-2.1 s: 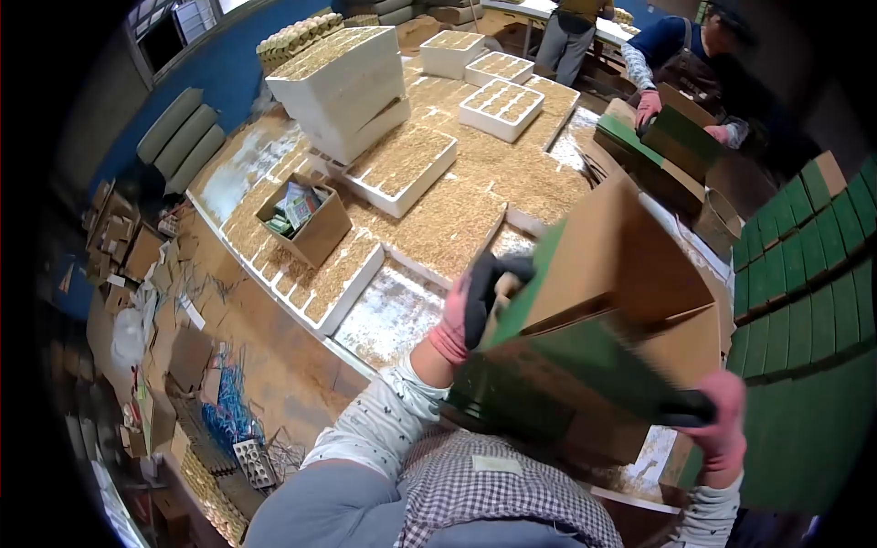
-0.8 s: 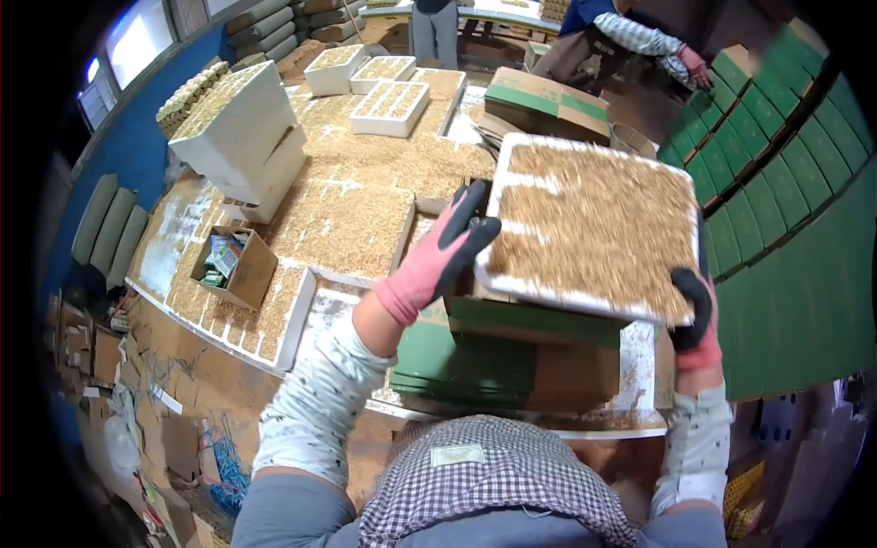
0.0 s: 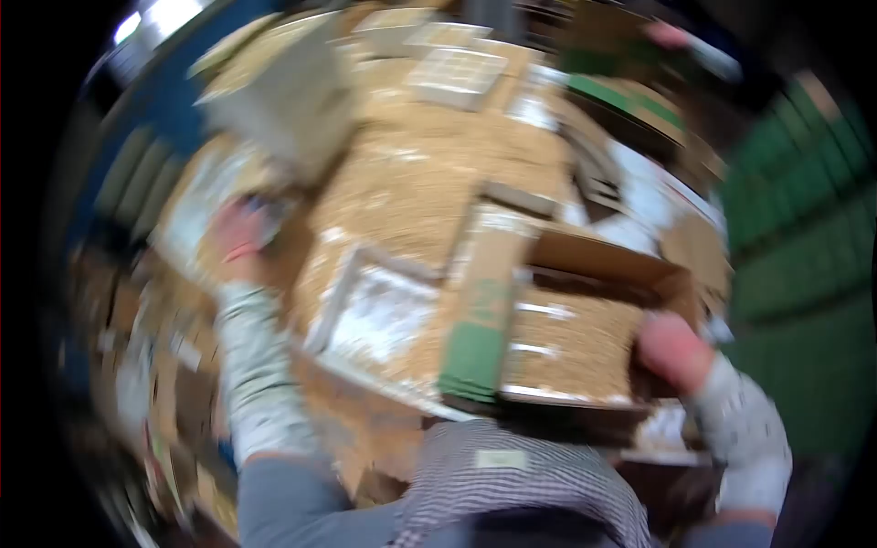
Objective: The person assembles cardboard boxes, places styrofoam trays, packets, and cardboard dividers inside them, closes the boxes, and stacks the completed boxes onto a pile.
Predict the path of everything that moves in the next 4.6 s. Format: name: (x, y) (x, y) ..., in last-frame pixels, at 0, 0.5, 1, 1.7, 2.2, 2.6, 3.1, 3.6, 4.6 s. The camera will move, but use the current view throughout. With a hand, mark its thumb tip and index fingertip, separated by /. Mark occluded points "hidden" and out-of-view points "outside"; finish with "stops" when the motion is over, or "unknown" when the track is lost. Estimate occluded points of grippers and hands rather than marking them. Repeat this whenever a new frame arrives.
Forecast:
green and brown cardboard box: (596, 322) (597, 333) (597, 333) (597, 333) (593, 344) hidden hidden hidden hidden
small printed packet: hidden (240, 200) (634, 334) hidden hidden hidden hidden hidden hidden
brown cardboard divider sheet: (696, 253) (710, 249) (700, 256) (634, 350) (581, 357) hidden hidden hidden hidden
green and brown cardboard box: (482, 315) (482, 315) (482, 315) (482, 315) (482, 315) (482, 315) (482, 315) (482, 315) (651, 356)
left hand: (272, 206)/(259, 197) (233, 206)/(227, 196) (590, 343)/(594, 277) (589, 391)/(613, 345) (543, 367)/(527, 312) (850, 357)/(847, 321) unknown
right hand: (648, 350)/(652, 348) (696, 264)/(720, 266) (710, 262)/(726, 264) (681, 403)/(677, 370) (638, 373)/(670, 336) unknown

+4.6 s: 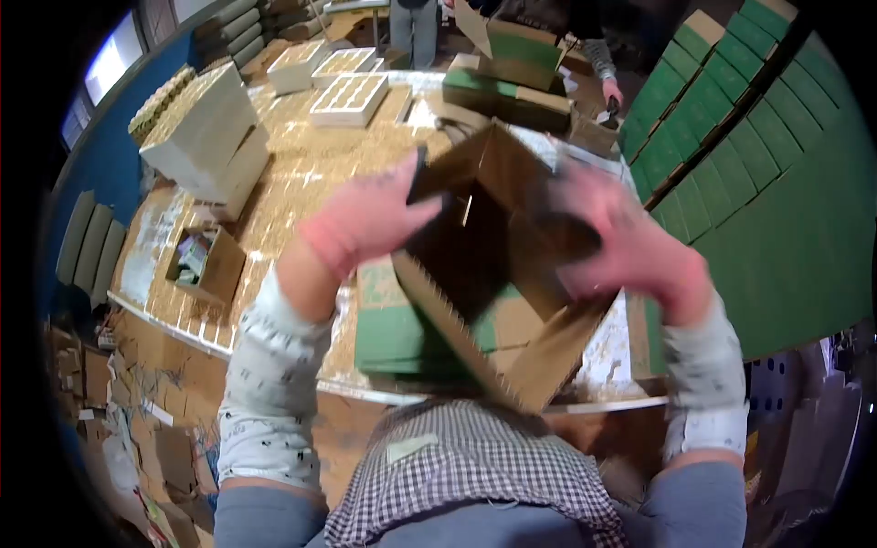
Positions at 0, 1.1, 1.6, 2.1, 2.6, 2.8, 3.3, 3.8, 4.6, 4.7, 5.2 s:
green and brown cardboard box: (496, 267) (489, 261) (474, 245) (479, 301) (433, 262) (462, 265) (507, 233) (507, 233) (479, 261) (475, 279) (845, 216)
white foam tray filled with husks: (323, 223) (323, 223) (313, 198) (496, 196) (471, 243) (479, 263) (506, 232) (506, 232) hidden hidden hidden
small printed packet: hidden hidden hidden hidden hidden hidden (182, 201) (537, 208) hidden hidden hidden
brown cardboard divider sheet: (601, 204) (601, 204) (601, 204) hidden hidden hidden (594, 191) (493, 188) (481, 263) hidden hidden
left hand: (443, 202)/(413, 161) (328, 280)/(309, 274) (302, 233)/(287, 231) (407, 227)/(408, 190) (275, 233)/(255, 211) (189, 241)/(183, 240) (181, 221)/(173, 218) (472, 226)/(478, 171) (449, 302)/(411, 249) (437, 306)/(406, 258) (780, 137)/(765, 117)
right hand: (560, 284)/(549, 194) (535, 322)/(538, 292) (526, 317)/(522, 271) (618, 218)/(598, 188) (550, 265)/(543, 220) (549, 277)/(539, 238) (599, 188)/(613, 182) (569, 207)/(565, 202) (540, 271)/(535, 256) (539, 266)/(540, 246) unknown

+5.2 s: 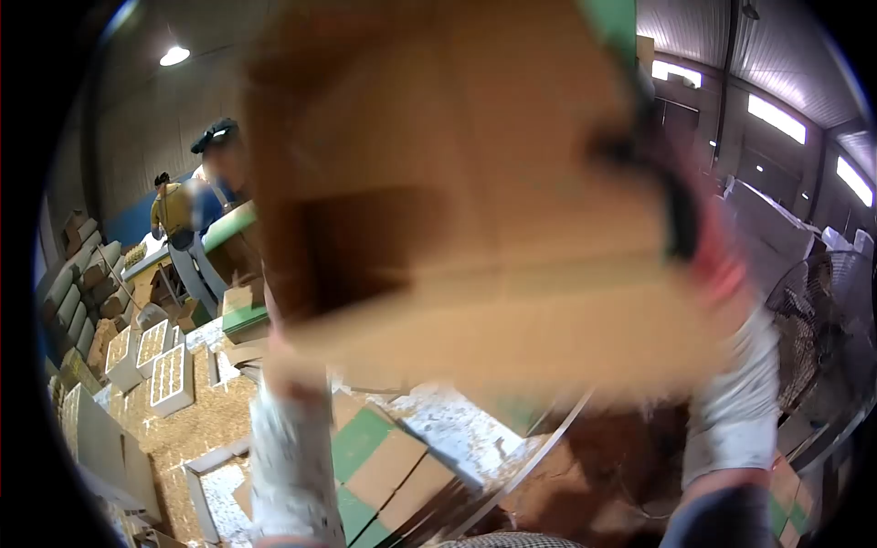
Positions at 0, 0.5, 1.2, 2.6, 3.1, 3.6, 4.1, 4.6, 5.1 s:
green and brown cardboard box: (473, 192) (558, 15) hidden hidden hidden hidden hidden hidden hidden
tall stack of green boxes: (487, 294) (487, 294) (525, 275) (545, 229) stops
green and brown cardboard box: (384, 466) (384, 466) (384, 466) (384, 466) (330, 494) (263, 496) (238, 498) (283, 499) (217, 495)
left hand: (327, 247)/(334, 227) (472, 25)/(473, 33) (471, 337)/(447, 316) (458, 406)/(428, 368) (288, 477)/(277, 464) (234, 486)/(215, 448) (187, 521)/(164, 492) (218, 457)/(208, 442) (183, 529)/(171, 512)

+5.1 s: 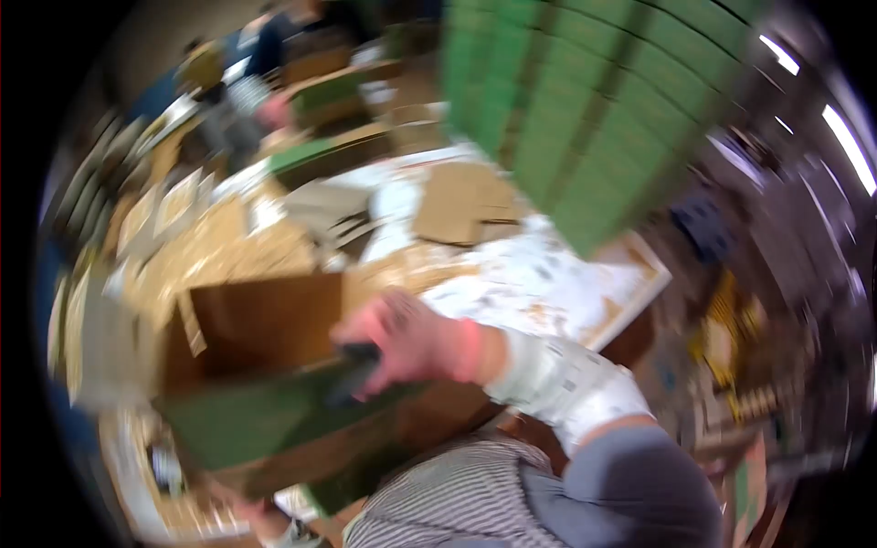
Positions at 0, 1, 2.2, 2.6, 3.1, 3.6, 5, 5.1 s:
green and brown cardboard box: (274, 384) (304, 398) (311, 413) (314, 418) (316, 404) (316, 404) (324, 410) (321, 409)
white foam tray filled with husks: hidden (255, 256) (319, 416) (319, 416) (319, 416) (319, 416) hidden hidden
brown cardboard divider sheet: (449, 203) hidden (444, 204) (376, 223) (341, 208) (363, 209) (312, 416) (330, 417)
left hand: (217, 437)/(199, 414) (230, 416)/(212, 384) (221, 418)/(212, 397) (225, 422)/(216, 409) (160, 457)/(149, 460) (138, 456)/(128, 455) (297, 460)/(253, 425) (297, 463)/(268, 436)
right hand: (356, 389)/(364, 359) (302, 214)/(298, 220) (437, 202)/(469, 183) (399, 238)/(415, 206) (370, 207)/(366, 197) (394, 219)/(391, 194) (344, 399)/(341, 374) (357, 385)/(364, 342)

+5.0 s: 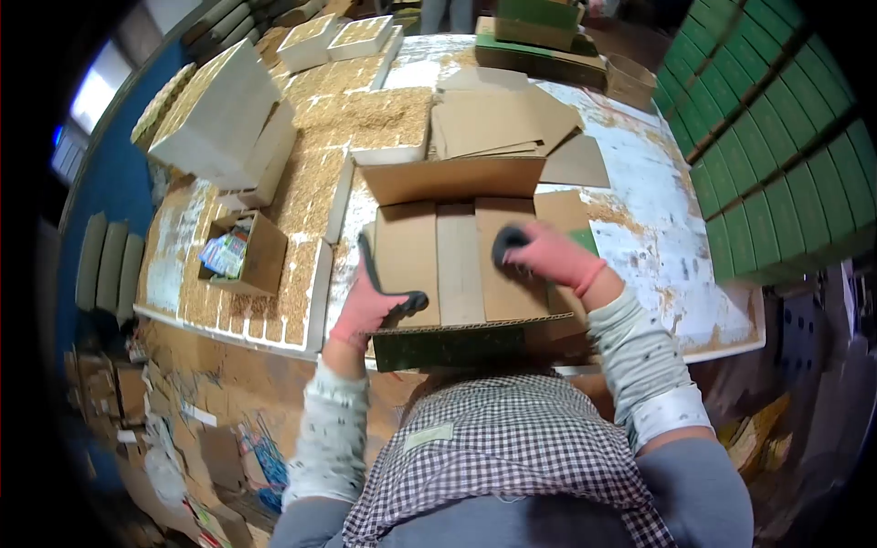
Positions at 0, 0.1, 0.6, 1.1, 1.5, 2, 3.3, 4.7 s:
green and brown cardboard box: (459, 267) (454, 266) (672, 269) (681, 258) stops
brown cardboard divider sheet: (459, 263) (476, 274) (684, 257) hidden hidden hidden hidden hidden
green and brown cardboard box: (569, 226) (569, 226) (511, 274) (503, 203) (497, 235) (543, 237) (455, 213) (480, 201)
white foam tray filled with husks: (203, 99) (203, 99) (203, 99) (203, 99) (203, 99) (203, 99) (300, 107) (481, 201)
left hand: (405, 300)/(372, 244) (406, 303)/(384, 263) (470, 214)/(460, 192) (508, 240)/(517, 174) (429, 209)/(403, 144) (496, 166)/(473, 130) (220, 215)/(229, 203) (331, 210)/(325, 182)
right hand: (511, 262)/(515, 238) (528, 256)/(545, 224) (685, 319)/(679, 314) (606, 220)/(621, 157) (541, 191)/(536, 102) (594, 191)/(591, 166) (564, 216)/(546, 158) (541, 119)/(553, 114)

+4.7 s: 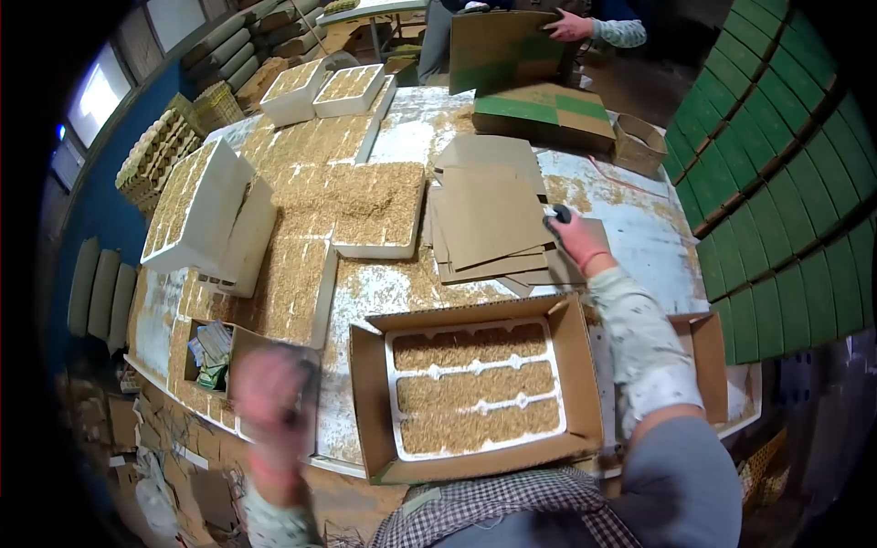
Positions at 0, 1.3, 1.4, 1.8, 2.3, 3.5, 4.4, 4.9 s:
green and brown cardboard box: (692, 367) (692, 367) (692, 367) (660, 387) hidden hidden hidden hidden
green and brown cardboard box: (473, 388) (468, 407) (487, 440) (745, 429) (703, 374) stops
green and brown cardboard box: (623, 450) (623, 450) (623, 450) (623, 450) (540, 419) outside outside (390, 405)
white foam tray filled with husks: (185, 203) (185, 203) (185, 203) (185, 203) (185, 203) (185, 203) (185, 203) (188, 225)
left hand: (309, 400)/(297, 369) (427, 437)/(401, 390) (444, 443)/(433, 404) (660, 309)/(658, 308) (450, 325)/(441, 305) (450, 456)/(422, 405) (312, 375)/(330, 353) (182, 274)/(188, 273)
right hand: (546, 221)/(559, 210) (552, 409)/(572, 362) (556, 466)/(589, 406) (721, 481)/(719, 462) (751, 418)/(788, 406) (543, 486)/(525, 442) (535, 474)/(535, 453) (515, 462)/(505, 417)

